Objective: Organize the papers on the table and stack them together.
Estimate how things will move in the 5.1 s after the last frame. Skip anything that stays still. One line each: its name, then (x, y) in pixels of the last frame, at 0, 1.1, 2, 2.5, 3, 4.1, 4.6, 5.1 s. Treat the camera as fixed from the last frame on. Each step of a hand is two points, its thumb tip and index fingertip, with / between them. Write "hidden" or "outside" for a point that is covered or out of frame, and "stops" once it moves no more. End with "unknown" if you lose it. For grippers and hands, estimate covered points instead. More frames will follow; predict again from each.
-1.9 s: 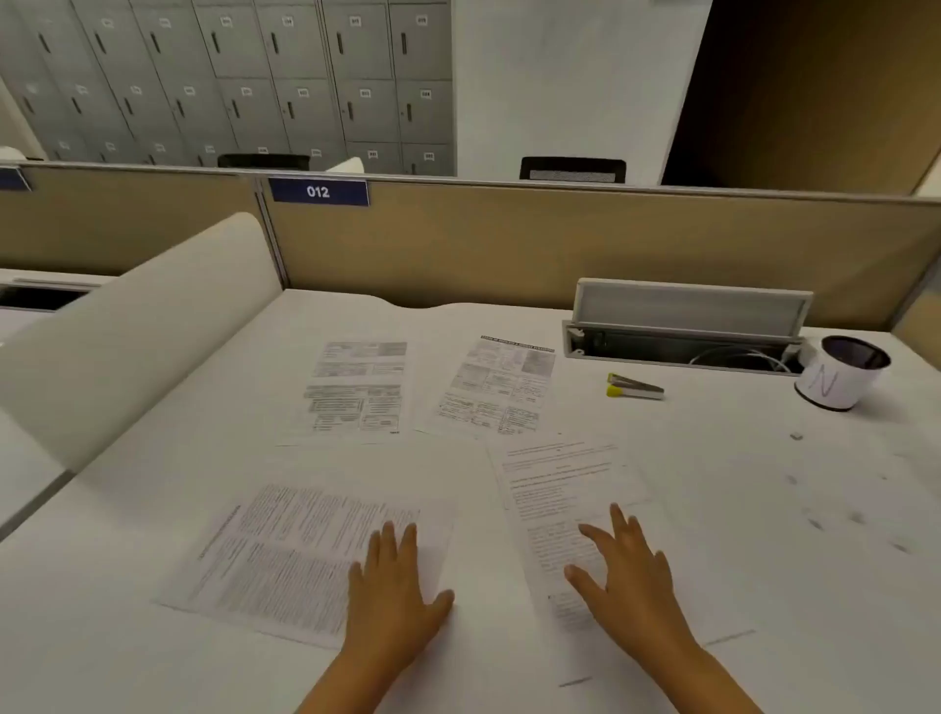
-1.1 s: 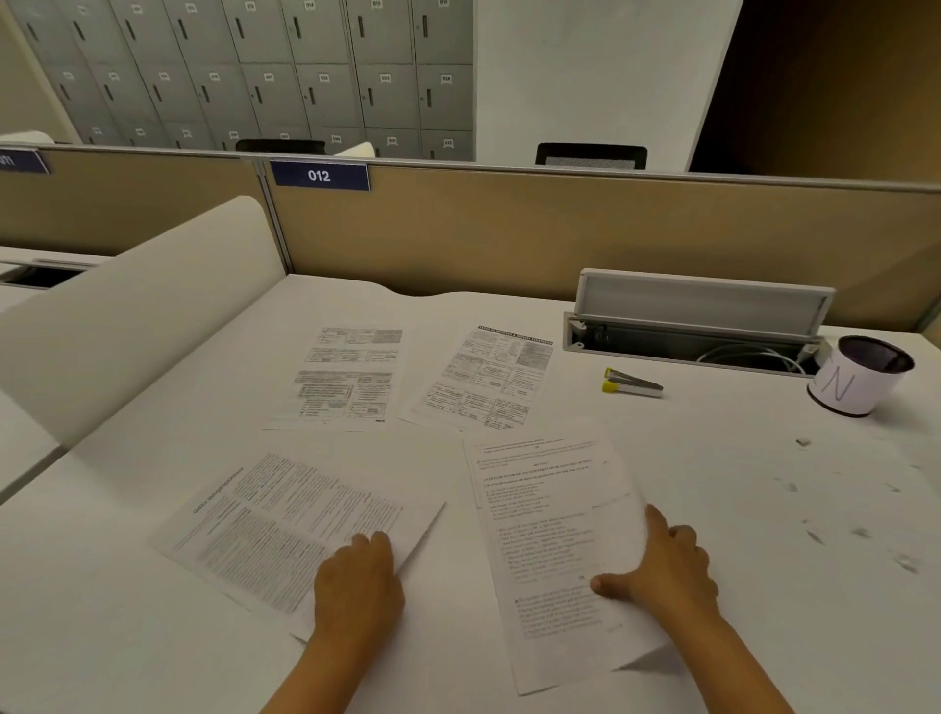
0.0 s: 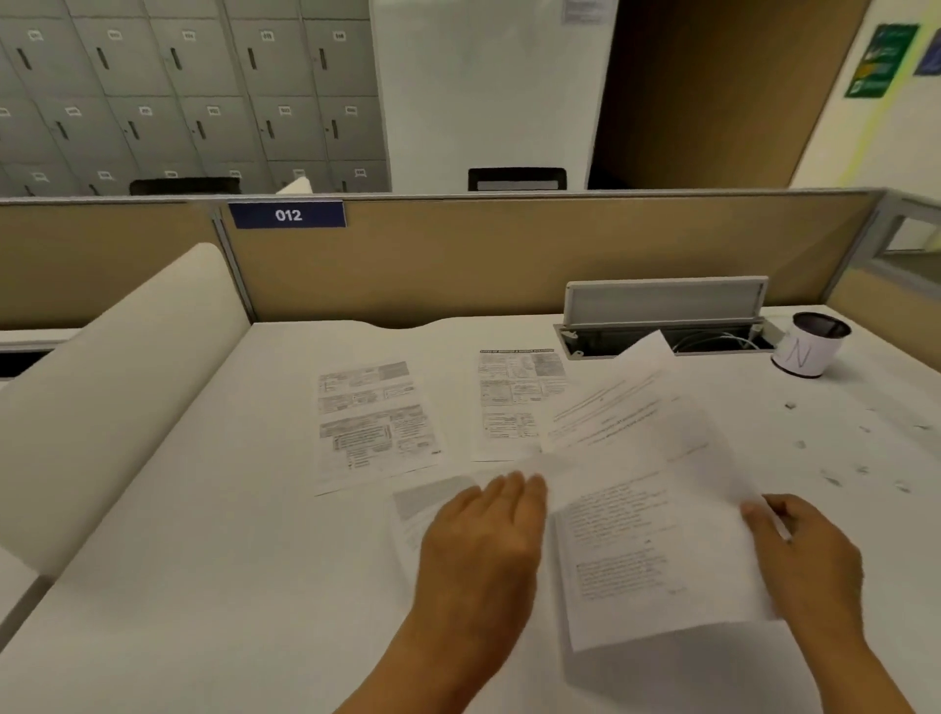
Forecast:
paper sheet with two-column text: (463, 508) (578, 556) (634, 503) (610, 519) (542, 411) (582, 513) (581, 525) (605, 523)
paper sheet with sparse text: (647, 508) (659, 528) (705, 438) (696, 476) (620, 535) (480, 411) (483, 430) (677, 646)
left hand: (509, 547)/(527, 488) outside/(629, 693) (562, 524)/(535, 489) (548, 612)/(545, 576) (438, 406)/(456, 400) (562, 378)/(575, 383) (571, 421)/(575, 371) (502, 501)/(459, 482)
right hand: (750, 500)/(750, 501) (675, 575)/(651, 616) (712, 553)/(702, 564) (677, 569)/(665, 577) (705, 560)/(688, 561) (668, 525)/(646, 556) (651, 554)/(648, 567) (677, 542)/(663, 540)

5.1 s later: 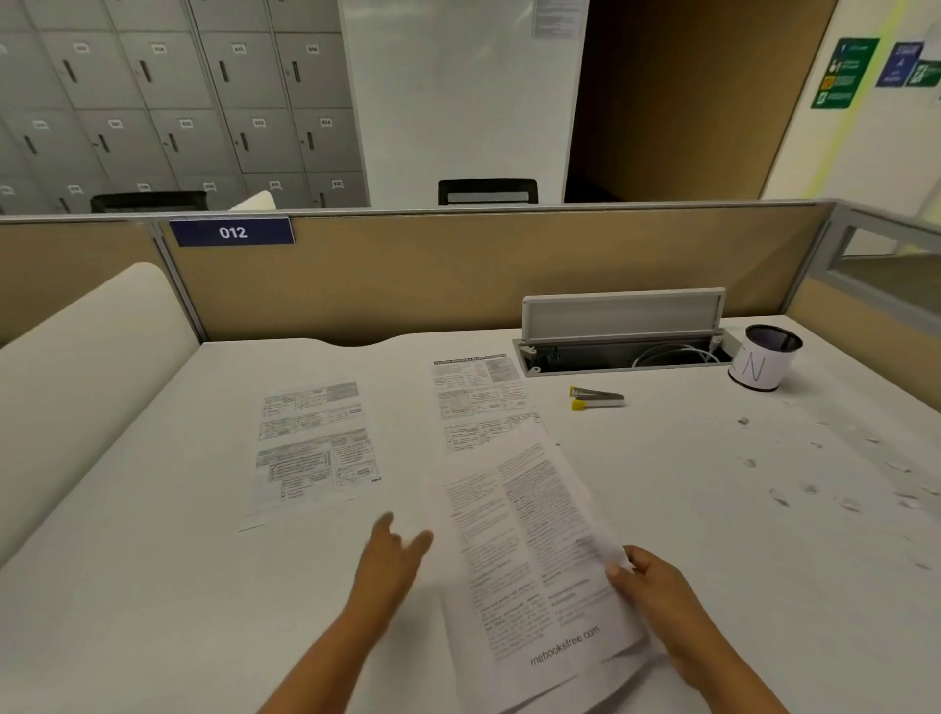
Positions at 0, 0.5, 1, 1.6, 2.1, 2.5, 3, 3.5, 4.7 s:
paper sheet with two-column text: (526, 556) (502, 524) (488, 455) (488, 389) (470, 409) (475, 445) (505, 454) (519, 453) (399, 552)
paper sheet with sparse text: (603, 685) (514, 649) (558, 334) (612, 311) (590, 321) hidden hidden hidden hidden
paper sheet with diagrams: (313, 446) (313, 446) (313, 446) (313, 446) (313, 446) (313, 446) (306, 443) (352, 503) (360, 687)
left hand: (429, 533)/(389, 512) (464, 542)/(480, 583) (432, 466)/(431, 441) (411, 432)/(418, 414) (409, 444)/(407, 426) (422, 467)/(416, 451) (354, 496)/(317, 467) (388, 545)/(365, 522) (351, 543)/(312, 534)
right hand: (607, 570)/(593, 568) (548, 499)/(532, 492) (581, 501)/(568, 484) (559, 449)/(560, 435) (535, 433)/(539, 423) (523, 470)/(525, 461) (553, 483)/(550, 477) (569, 488)/(562, 481) (449, 553)/(485, 518)

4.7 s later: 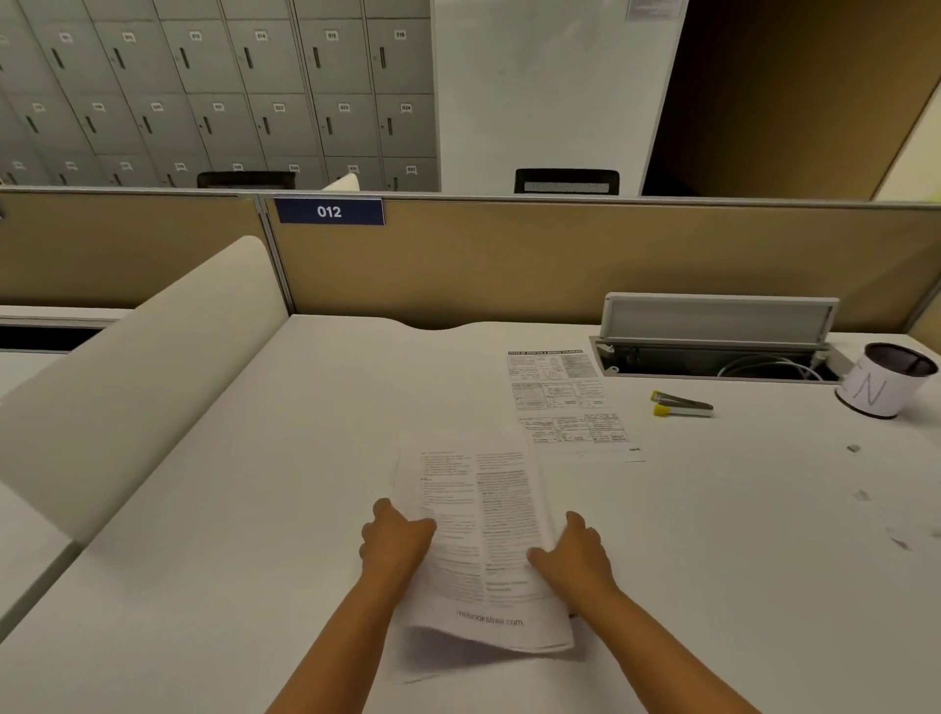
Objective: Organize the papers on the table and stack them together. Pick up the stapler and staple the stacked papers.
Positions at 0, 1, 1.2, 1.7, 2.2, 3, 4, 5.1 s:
paper sheet with two-column text: (478, 537) (443, 495) (443, 495) (444, 500) (502, 590) hidden hidden hidden
paper sheet with diagrams: (441, 661) (453, 600) (450, 601) (452, 601) (503, 637) (557, 619) hidden hidden
paper sheet with dark title bar and charts: (566, 400) (566, 400) (559, 396) (568, 329) (518, 461) (529, 484) (578, 498) (592, 485)
left hand: (435, 521)/(396, 507) (408, 525)/(406, 518) (406, 525)/(404, 518) (406, 527)/(404, 516) (466, 544)/(465, 543) (490, 517)/(484, 489) (469, 501)/(461, 471) (476, 485)/(478, 464)
right hand: (528, 546)/(564, 516) (598, 434)/(638, 436) (581, 442)/(626, 432) (628, 363)/(625, 364) (596, 515)/(590, 505) (595, 555)/(614, 557) (667, 537)/(661, 497) (680, 521)/(676, 478)

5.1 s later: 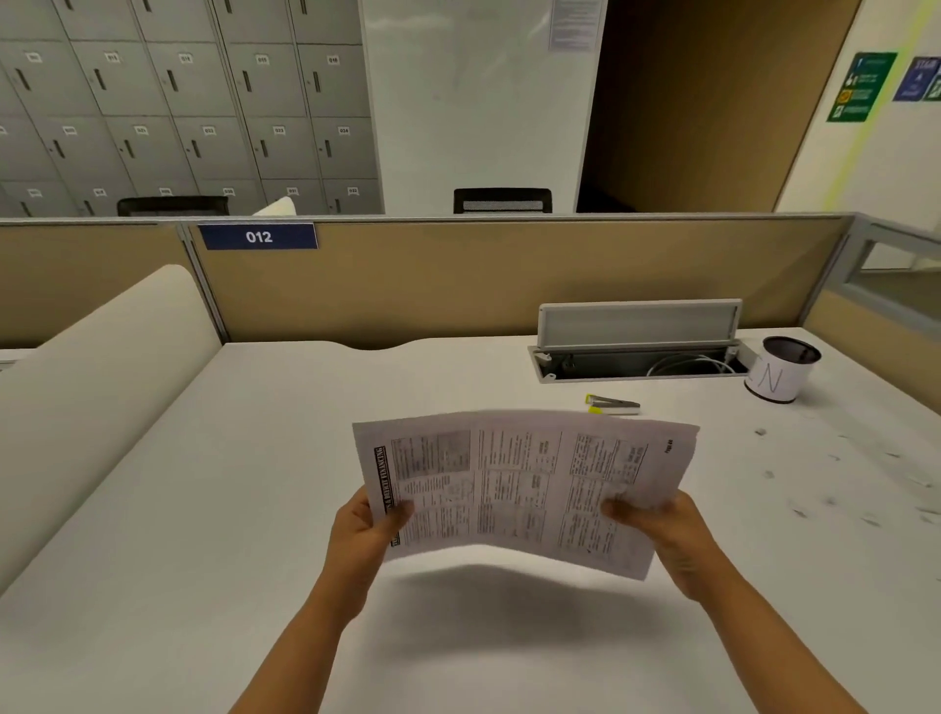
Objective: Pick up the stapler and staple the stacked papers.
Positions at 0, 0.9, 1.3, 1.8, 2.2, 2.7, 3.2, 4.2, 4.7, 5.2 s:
paper sheet with dark title bar and charts: (518, 489) (538, 450) (541, 429) (502, 489) (498, 480) (494, 475) (454, 460) (451, 452) (461, 445) (442, 447)
silver stapler with yellow tips: (612, 405) (612, 405) (612, 405) (612, 405) (612, 405) (612, 405) (612, 405) (612, 405) (612, 394) (594, 452)
left hand: (412, 501)/(413, 480) (464, 529)/(460, 500) (430, 499)/(418, 481) (446, 532)/(452, 511) (442, 536)/(447, 514) (439, 551)/(452, 528) (421, 538)/(423, 519) (435, 518)/(431, 500) (444, 511)/(444, 494) (430, 513)/(425, 496)
right hand: (602, 515)/(599, 475) (563, 518)/(564, 487) (570, 487)/(576, 470) (548, 534)/(541, 509) (547, 534)/(539, 513) (543, 561)/(537, 543) (572, 565)/(561, 554) (579, 441)/(590, 438) (604, 404)/(606, 384) (576, 430)/(579, 436)

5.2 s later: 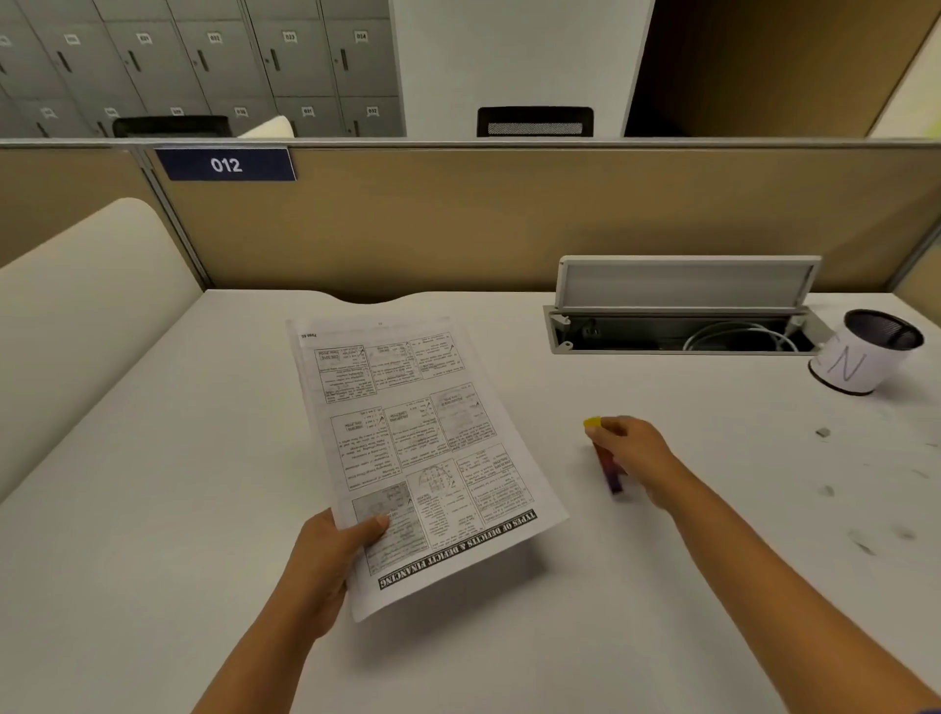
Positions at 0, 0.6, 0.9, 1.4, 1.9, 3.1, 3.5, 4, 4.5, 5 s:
paper sheet with dark title bar and charts: (413, 442) (401, 435) (397, 438) (368, 424) (381, 424) (374, 412) (390, 417) (412, 406) (448, 490) (474, 455)
silver stapler with yellow tips: (604, 453) (584, 658) outside outside outside (578, 625) (587, 625) (602, 636) stops
left hand: (391, 525)/(390, 500) (370, 540)/(371, 507) (348, 554)/(352, 518) (295, 543)/(301, 512) (298, 550)/(306, 516) (306, 525)/(309, 492) (315, 533)/(322, 495) (298, 483)/(321, 456) (255, 434)/(291, 467) (344, 466)/(265, 412)
right hand: (586, 423)/(589, 427) (585, 534)/(548, 546) (570, 572)/(533, 573) (528, 590)/(507, 602) (485, 602)/(470, 618) (544, 600)/(560, 580) (566, 610)/(582, 579) (564, 510)/(622, 442) (552, 509)/(545, 502) (556, 538)/(550, 525)

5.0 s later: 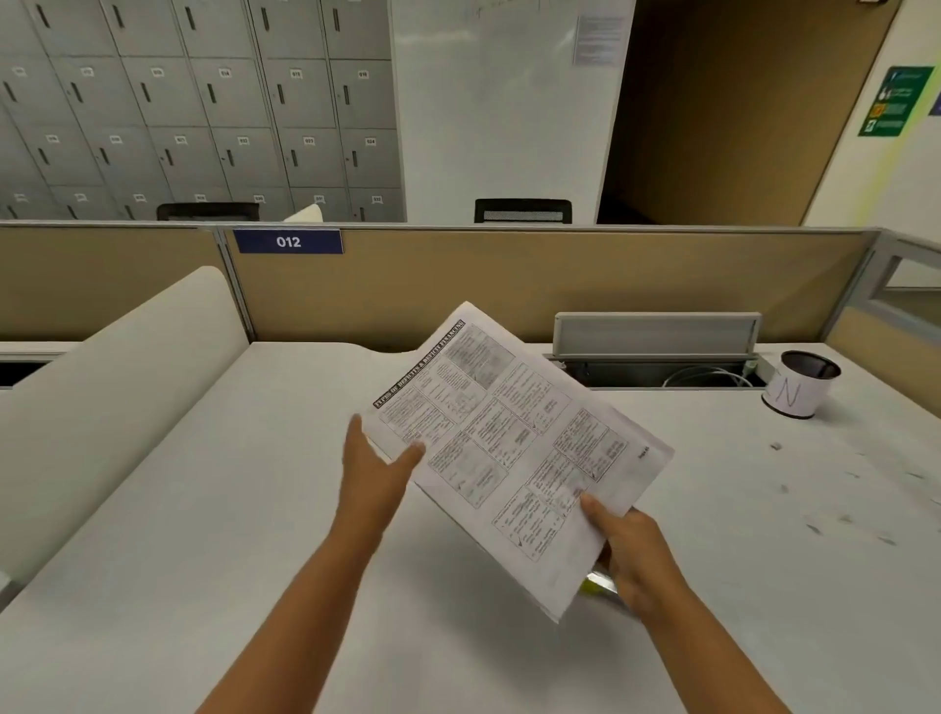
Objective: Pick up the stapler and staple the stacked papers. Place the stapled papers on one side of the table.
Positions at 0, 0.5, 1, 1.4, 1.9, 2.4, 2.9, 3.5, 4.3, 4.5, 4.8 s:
paper sheet with dark title bar and charts: (507, 449) (481, 474) (512, 442) (495, 405) (486, 395) stops
silver stapler with yellow tips: (603, 584) (603, 584) (603, 584) (603, 584) (603, 584) (603, 584) (611, 575) (607, 433) (596, 410) stops
left hand: (424, 442)/(360, 408) (437, 498)/(440, 469) (419, 519)/(393, 499) (419, 514)/(397, 479) (418, 505)/(398, 473) (415, 505)/(397, 474) (432, 512)/(417, 479) (448, 503)/(421, 474) stops
right hand: (576, 499)/(569, 493) (538, 558)/(534, 543) (527, 520)/(526, 502) (496, 461)/(492, 446) (487, 439)/(483, 440) (574, 516)/(587, 516) (614, 592)/(612, 570) (609, 447)/(612, 439) (602, 417)/(595, 402) (604, 413)/(596, 390) (598, 418)/(594, 400)

